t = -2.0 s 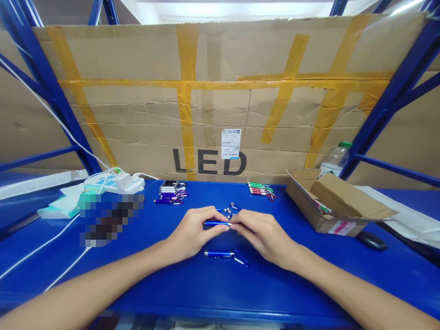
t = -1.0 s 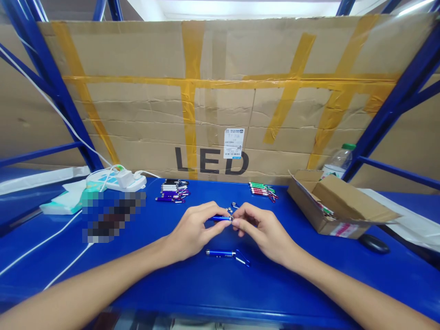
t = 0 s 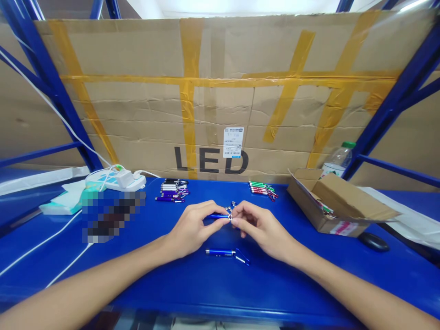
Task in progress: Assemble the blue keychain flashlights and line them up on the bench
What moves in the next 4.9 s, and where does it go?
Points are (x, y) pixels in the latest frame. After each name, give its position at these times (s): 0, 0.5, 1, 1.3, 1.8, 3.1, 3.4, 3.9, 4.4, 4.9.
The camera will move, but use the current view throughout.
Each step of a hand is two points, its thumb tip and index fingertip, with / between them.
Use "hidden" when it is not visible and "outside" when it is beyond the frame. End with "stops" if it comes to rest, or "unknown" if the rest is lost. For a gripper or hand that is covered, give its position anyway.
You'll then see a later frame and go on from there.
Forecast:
left hand: (228, 219)/(230, 216) (230, 224)/(231, 221) (227, 219)/(229, 217) (228, 220)/(230, 218) (228, 224)/(231, 221) (225, 218)/(227, 214) (226, 218)/(227, 215) (227, 220)/(229, 217) (229, 229)/(229, 222) (230, 230)/(230, 227)
right hand: (230, 219)/(234, 222) (235, 220)/(235, 232) (233, 219)/(233, 222) (235, 223)/(230, 222) (230, 217)/(236, 229) (242, 223)/(242, 231) (239, 219)/(240, 226) (235, 217)/(227, 209) (232, 220)/(225, 220) (233, 224)/(226, 227)

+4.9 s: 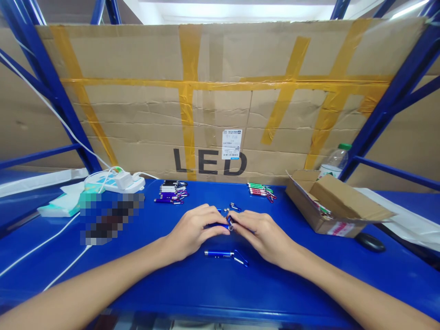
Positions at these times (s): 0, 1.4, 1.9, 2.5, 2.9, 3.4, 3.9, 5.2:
blue keychain flashlight: (220, 225) (217, 232) (218, 245) stops
blue keychain flashlight: hidden hidden (214, 215) (213, 217) (215, 221) (216, 227) (217, 228) (216, 222)
flashlight end cap with blue clip: (230, 223) (232, 241) (237, 246) stops
left hand: (228, 231)/(228, 228) (229, 238)/(226, 233) (218, 218)/(217, 215) (221, 220)/(223, 216) (225, 227)/(225, 221) (229, 234)/(228, 231) (230, 237)/(230, 233) (223, 227)/(226, 223)
right hand: (231, 225)/(224, 228) (234, 220)/(233, 231) (236, 230)/(221, 216) (234, 231)/(233, 236) (237, 218)/(236, 223) (230, 229)/(232, 228) (229, 235)/(234, 233) (235, 220)/(234, 223)

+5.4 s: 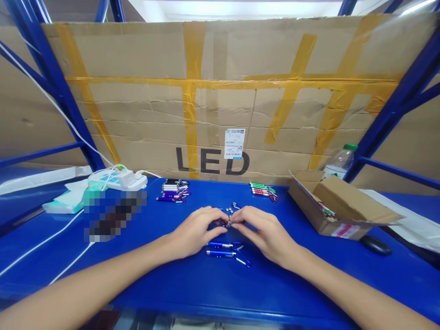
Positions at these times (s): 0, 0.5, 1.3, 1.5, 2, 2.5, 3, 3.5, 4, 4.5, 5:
left hand: (226, 229)/(229, 225) (225, 228)/(228, 224) (222, 222)/(225, 218) (222, 223)/(225, 219) (227, 230)/(229, 226) (226, 229)/(229, 226) (226, 224)/(229, 215) (227, 226)/(225, 219) (229, 233)/(227, 227) (226, 218)/(231, 219) (229, 217)/(226, 230)
right hand: (236, 225)/(233, 228) (236, 226)/(232, 229) (237, 232)/(236, 236) (237, 229)/(237, 234) (237, 223)/(234, 228) (236, 227)/(234, 231) (243, 216)/(233, 211) (242, 223)/(243, 228) (238, 220)/(236, 221) (237, 221)/(236, 224) (237, 226)/(233, 228)

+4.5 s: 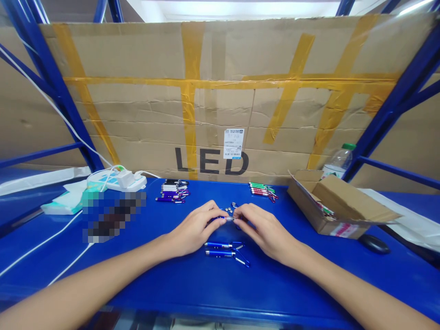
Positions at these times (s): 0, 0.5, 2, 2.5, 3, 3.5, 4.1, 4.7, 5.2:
blue keychain flashlight: (221, 219) (221, 223) (219, 218) (219, 219) (218, 222) (210, 215) (213, 217) (216, 218) (219, 222)
flashlight end cap with blue clip: hidden hidden hidden hidden hidden (239, 224) (238, 216) (232, 212) (230, 216)
left hand: (225, 218)/(231, 219) (228, 216)/(225, 230) (227, 221)/(229, 219) (227, 222)/(229, 220) (229, 225)/(228, 227) (222, 208)/(221, 213) (225, 212)/(223, 216) (228, 218)/(226, 219) (230, 227)/(227, 223)
right hand: (237, 221)/(235, 223) (236, 226)/(232, 228) (231, 222)/(234, 229) (229, 220)/(235, 227) (229, 224)/(235, 236) (245, 220)/(242, 224) (241, 216)/(243, 224) (235, 217)/(229, 213) (234, 223)/(228, 221)

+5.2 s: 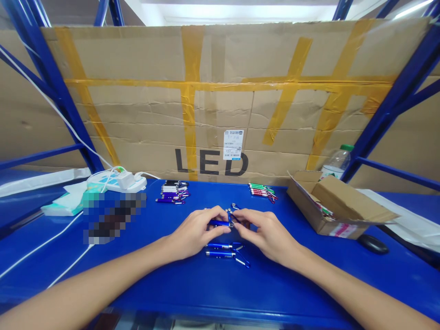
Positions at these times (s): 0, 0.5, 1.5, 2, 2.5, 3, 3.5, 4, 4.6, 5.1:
blue keychain flashlight: (219, 223) (219, 222) (216, 231) (219, 239) stops
blue keychain flashlight: hidden hidden (214, 210) (216, 210) (217, 217) (217, 218) (218, 221) (218, 225) (218, 222) (220, 227)
flashlight end cap with blue clip: (230, 217) (231, 217) (235, 237) (237, 240) stops
left hand: (230, 228)/(227, 223) (231, 225)/(229, 223) (226, 231)/(225, 232) (214, 216)/(221, 208) (216, 220)/(222, 215) (221, 223)/(225, 219) (222, 225)/(227, 222) (223, 226)/(228, 226) (223, 227)/(227, 224) (227, 232)/(231, 230)
right hand: (234, 224)/(228, 222) (234, 225)/(228, 223) (239, 215)/(234, 219) (242, 222)/(224, 207) (239, 225)/(220, 215) (238, 225)/(234, 230) (237, 221)/(236, 225) (234, 225)/(232, 223) (235, 223)/(229, 223) (232, 229)/(234, 229)

